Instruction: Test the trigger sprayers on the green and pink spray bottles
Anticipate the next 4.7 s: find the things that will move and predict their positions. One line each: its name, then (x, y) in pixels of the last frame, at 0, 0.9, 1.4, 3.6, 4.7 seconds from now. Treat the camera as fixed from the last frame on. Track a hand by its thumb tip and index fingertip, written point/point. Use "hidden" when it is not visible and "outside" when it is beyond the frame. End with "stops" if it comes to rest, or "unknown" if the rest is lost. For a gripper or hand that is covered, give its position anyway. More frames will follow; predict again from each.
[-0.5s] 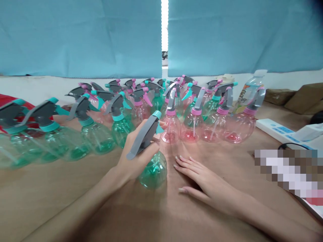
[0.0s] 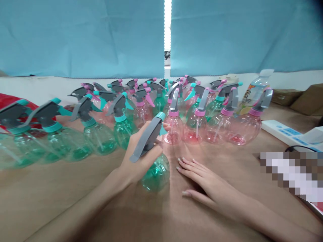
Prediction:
left hand: (160, 146)/(168, 134) (160, 147)/(164, 138) (160, 146)/(162, 140) (160, 144)/(158, 146) (162, 141)/(162, 140)

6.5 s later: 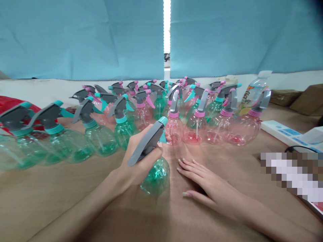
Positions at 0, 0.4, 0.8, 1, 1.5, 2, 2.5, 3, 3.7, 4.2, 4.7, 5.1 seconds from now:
green spray bottle: (155, 164) (154, 165) (156, 162) (157, 163) (151, 168) (151, 141) (149, 130) (147, 127) (149, 124) stops
pink spray bottle: (173, 124) (173, 124) (173, 124) (173, 124) (173, 124) (173, 124) (173, 124) (173, 124) (172, 124) (173, 124) (180, 146) (182, 183)

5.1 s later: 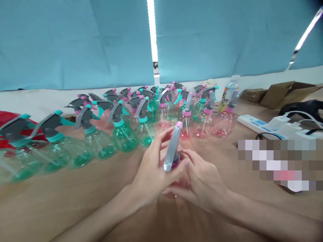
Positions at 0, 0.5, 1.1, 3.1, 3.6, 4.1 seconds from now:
pink spray bottle: (175, 168) (170, 172) (173, 162) (172, 159) stops
left hand: (184, 159)/(175, 131) (176, 155)/(178, 149) (178, 150)/(175, 146) (177, 144)/(180, 137) unknown
right hand: (165, 184)/(171, 160) (183, 193)/(173, 160) (185, 171)/(180, 156) (188, 174)/(181, 156) stops

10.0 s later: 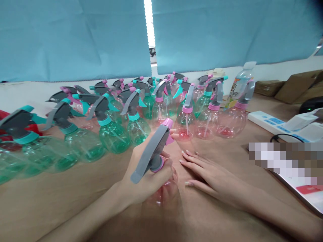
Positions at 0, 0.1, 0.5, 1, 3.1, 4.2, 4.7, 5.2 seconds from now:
pink spray bottle: (160, 172) (161, 172) (161, 172) hidden (159, 173) (171, 189) (163, 188) (157, 134)

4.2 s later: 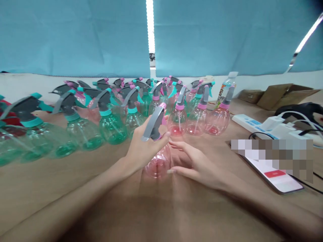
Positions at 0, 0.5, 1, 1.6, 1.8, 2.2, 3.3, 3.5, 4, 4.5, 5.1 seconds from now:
pink spray bottle: (158, 147) (154, 148) (152, 123) (155, 111) stops
pink spray bottle: (179, 115) (179, 115) (179, 115) (179, 115) (179, 115) (178, 115) (154, 150) (153, 150) (154, 146) (154, 146) (153, 143)
left hand: (167, 133)/(166, 121) (171, 143)/(159, 118) (143, 159)/(147, 152) (144, 159)/(148, 155) (147, 156)/(151, 153) (159, 151)/(162, 148) (163, 137)/(168, 116) (160, 138)/(168, 123) (160, 137)/(168, 128) (161, 138)/(167, 128) (164, 134)/(170, 122)
right hand: (170, 169)/(168, 143) (159, 156)/(162, 136) (160, 130)/(164, 120) (170, 121)/(174, 119) (178, 114)/(186, 111) (172, 116)/(182, 116) (167, 172)/(165, 141) (174, 173)/(171, 149) (175, 175)/(171, 149) stops

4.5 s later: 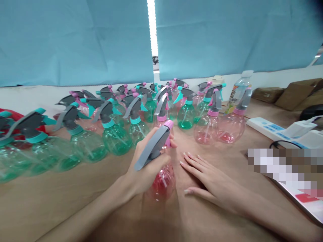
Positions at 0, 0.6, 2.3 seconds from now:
left hand: (168, 155)/(175, 142) (171, 152)/(178, 136) (167, 155)/(173, 146)

